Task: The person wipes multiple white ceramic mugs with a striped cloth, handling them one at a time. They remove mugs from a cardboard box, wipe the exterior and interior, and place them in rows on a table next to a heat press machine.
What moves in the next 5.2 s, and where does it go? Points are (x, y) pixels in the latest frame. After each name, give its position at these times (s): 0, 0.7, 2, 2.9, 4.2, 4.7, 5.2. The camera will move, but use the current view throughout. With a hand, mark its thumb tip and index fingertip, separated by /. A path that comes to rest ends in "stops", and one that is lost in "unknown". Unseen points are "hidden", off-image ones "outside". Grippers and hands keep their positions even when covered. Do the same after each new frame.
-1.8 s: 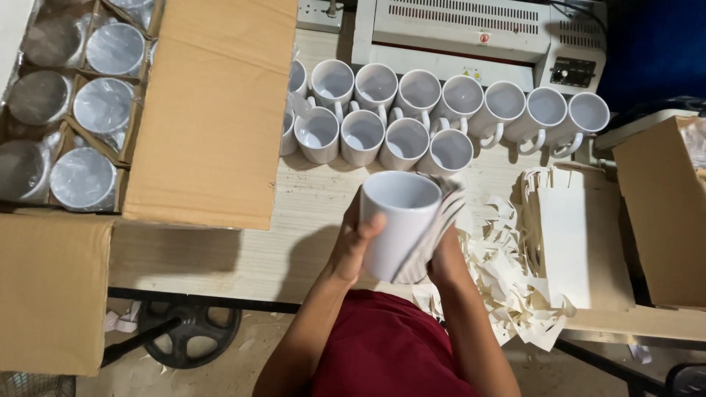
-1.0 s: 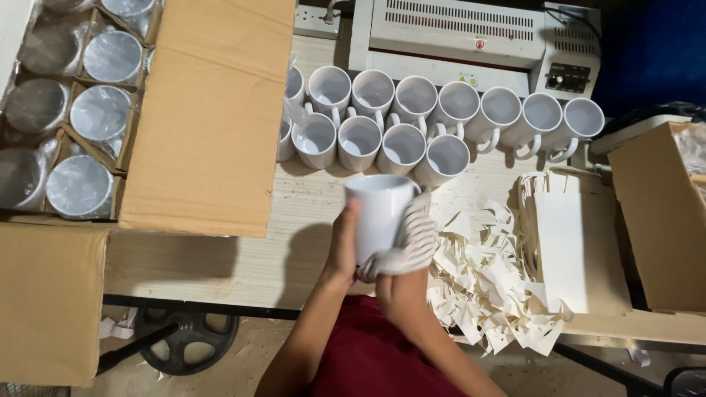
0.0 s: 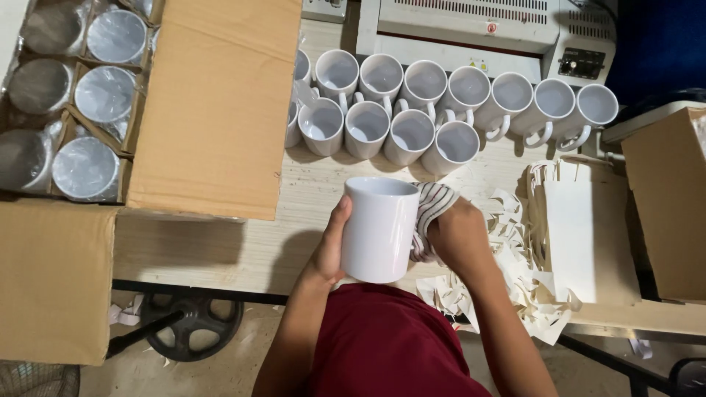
white ceramic mug: (379, 228) (374, 218) (409, 255) (400, 250) (410, 228) (401, 230) (415, 232)
striped cloth: (432, 215) (410, 274) (416, 202) (449, 202) (465, 213) (403, 281) (405, 279)
left hand: (341, 199)/(379, 192) (341, 222)/(368, 188) (397, 296)/(395, 209) (366, 206)/(413, 197) (416, 217)/(399, 182) (404, 221)/(392, 182) (409, 210)/(405, 183)
right hand: (432, 220)/(428, 205) (409, 231)/(394, 225) (425, 223)/(426, 216) (444, 206)/(447, 200) (395, 245)/(387, 226) (403, 232)/(391, 220) (399, 231)/(386, 223)

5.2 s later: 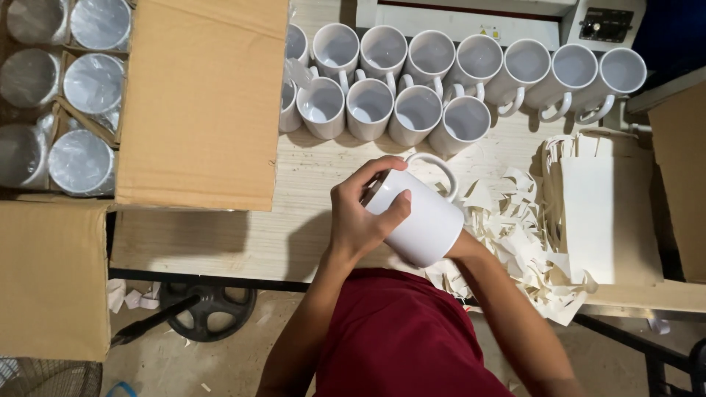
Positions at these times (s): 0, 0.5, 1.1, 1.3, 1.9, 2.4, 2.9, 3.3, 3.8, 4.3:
white ceramic mug: (415, 217) (404, 208) (403, 205) (400, 204) (422, 213) (425, 216) (410, 208) (407, 211) (357, 195) (352, 186)
striped cloth: (406, 265) (431, 262) (451, 252) (429, 266) (435, 275) (433, 293) (424, 266) (410, 273) (431, 238) (400, 211)
left hand: (407, 196)/(402, 167) (387, 177)/(391, 159) (368, 169)/(383, 160) (374, 172)/(384, 161) (402, 176)/(408, 162) (405, 180)/(414, 164) (385, 173)/(393, 162) (384, 181)/(388, 161) (317, 166)/(334, 147) (315, 178)/(338, 165)
right hand: (399, 216)/(385, 208) (430, 267)/(416, 240) (434, 266)/(422, 245) (422, 257)/(410, 239) (415, 236)/(408, 222) (419, 209)/(408, 199) (409, 237)/(401, 225) (414, 210)/(394, 208) (435, 216)/(419, 207) (371, 238)/(369, 222)

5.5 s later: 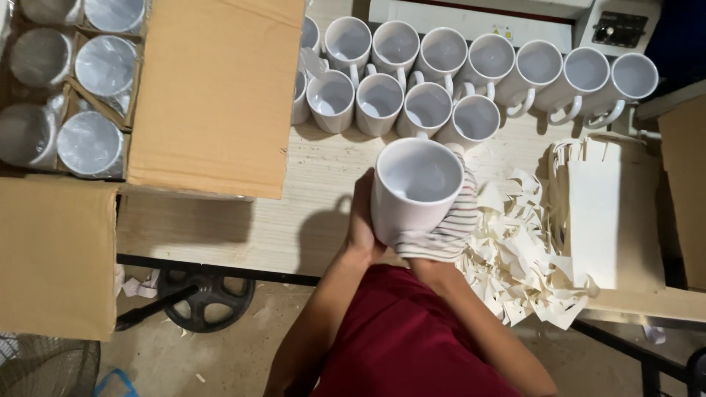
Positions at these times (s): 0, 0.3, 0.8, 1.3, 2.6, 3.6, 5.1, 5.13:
white ceramic mug: (416, 191) (422, 217) (396, 230) (400, 224) (399, 206) (389, 209) (470, 204) (478, 205)
striped cloth: (448, 226) (427, 265) (455, 219) (453, 215) (451, 212) (442, 208) (492, 235) (498, 235)
left hand: (365, 177)/(397, 170) (368, 188)/(397, 171) (399, 179)/(416, 168) (356, 171)/(367, 157) (376, 200)/(391, 168) (369, 205)/(391, 182) (445, 188)/(442, 186) (450, 189)/(439, 184)
right hand: (410, 246)/(410, 233) (404, 251)/(408, 231) (426, 248)/(436, 231) (436, 243)/(441, 231) (442, 238)/(438, 225) (429, 226)/(424, 202) (443, 231)/(475, 206) (446, 230)/(478, 205)

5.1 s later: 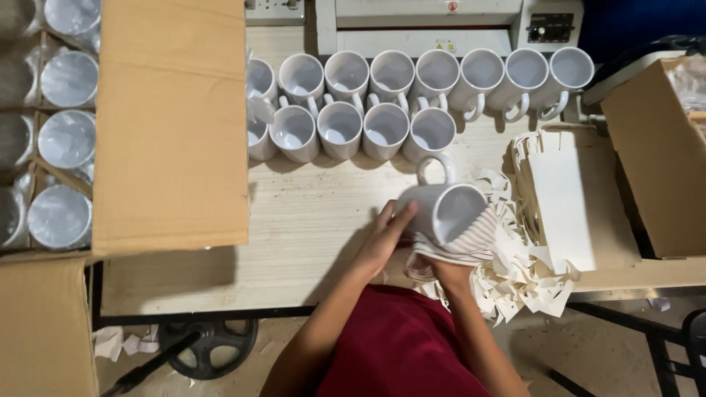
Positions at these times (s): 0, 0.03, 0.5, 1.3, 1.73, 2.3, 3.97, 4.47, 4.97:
white ceramic mug: (441, 212) (449, 210) (502, 148) (497, 138) (492, 139) (473, 139) stops
striped cloth: (461, 243) (467, 241) (506, 189) (506, 180) (500, 180) (526, 173) hidden (381, 235) (383, 238)
white ceramic mug: hidden hidden hidden hidden hidden hidden (122, 76) (137, 82) (108, 63)
clear plastic bag: hidden hidden hidden hidden hidden hidden (122, 76) (137, 82) (108, 63)
left hand: (404, 207)/(406, 202) (410, 207)/(403, 200) (387, 223)/(387, 223) (383, 223)/(377, 221) (384, 223)/(378, 218) (360, 225)/(356, 219) (142, 98)/(134, 83) (162, 97)/(160, 100) (121, 82)/(113, 76)
right hand: (414, 245)/(442, 216) (417, 244)/(444, 215) (456, 189)/(479, 163) (479, 161)/(494, 140) (477, 164)/(484, 149) (520, 173)/(528, 158) unknown

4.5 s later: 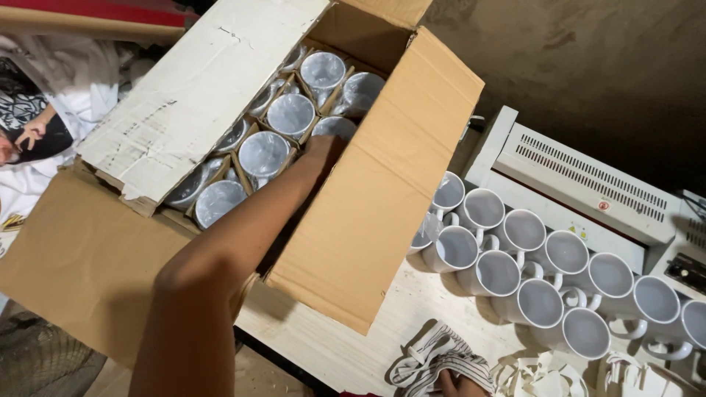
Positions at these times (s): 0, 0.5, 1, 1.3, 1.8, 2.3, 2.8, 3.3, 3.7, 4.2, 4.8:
striped cloth: (439, 362) (440, 364) (449, 366) (451, 369) outside (456, 375) (449, 377) (441, 379) stops
white ceramic mug: (333, 136) (330, 120) (343, 84) (409, 160) (470, 380) (418, 325) (416, 323) (427, 334) (420, 331) (429, 318) (427, 314)
clear plastic bag: (333, 136) (330, 120) (344, 81) (411, 154) (474, 377) (420, 319) (418, 319) (427, 334) (420, 330) (430, 315) (442, 318)
left hand: (344, 156)/(338, 154) (331, 138)/(326, 128) (327, 73)/(317, 59) (377, 162)/(390, 129) outside/(435, 395) (431, 353)/(423, 355) (422, 351)/(418, 352) (424, 366)/(420, 296) (420, 355)/(412, 301) (431, 350)/(415, 286) (445, 354)/(415, 280)
right hand: (443, 373)/(444, 360) (443, 371)/(449, 363) (451, 380)/(453, 366) (453, 383)/(457, 371) (474, 394)/outside outside outside (428, 376)/(442, 317) (421, 363)/(445, 314) (444, 339)/(462, 308) (459, 348)/(459, 339)

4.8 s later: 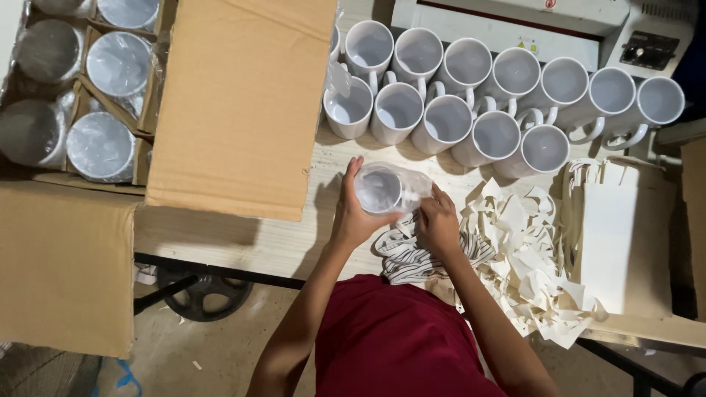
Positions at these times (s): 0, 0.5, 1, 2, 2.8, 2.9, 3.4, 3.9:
white ceramic mug: (378, 191) (381, 187) (385, 185) (393, 185) (406, 193) (403, 190) (393, 183) (377, 173)
clear plastic bag: (394, 190) (392, 192) (390, 206) (348, 202) outside outside outside hidden
left hand: (401, 220)/(350, 160) (386, 214)/(358, 165) (399, 222)/(359, 152) (359, 208)/(352, 185) outside outside (248, 39)/(248, 35) (246, 45)/(246, 44)
right hand: (420, 212)/(418, 204) (394, 219)/(416, 165) (419, 195)/(418, 169) (427, 189)/(435, 167) (425, 197)/(427, 186) (422, 196)/(425, 185) (410, 191)/(416, 181) (399, 183)/(405, 171)

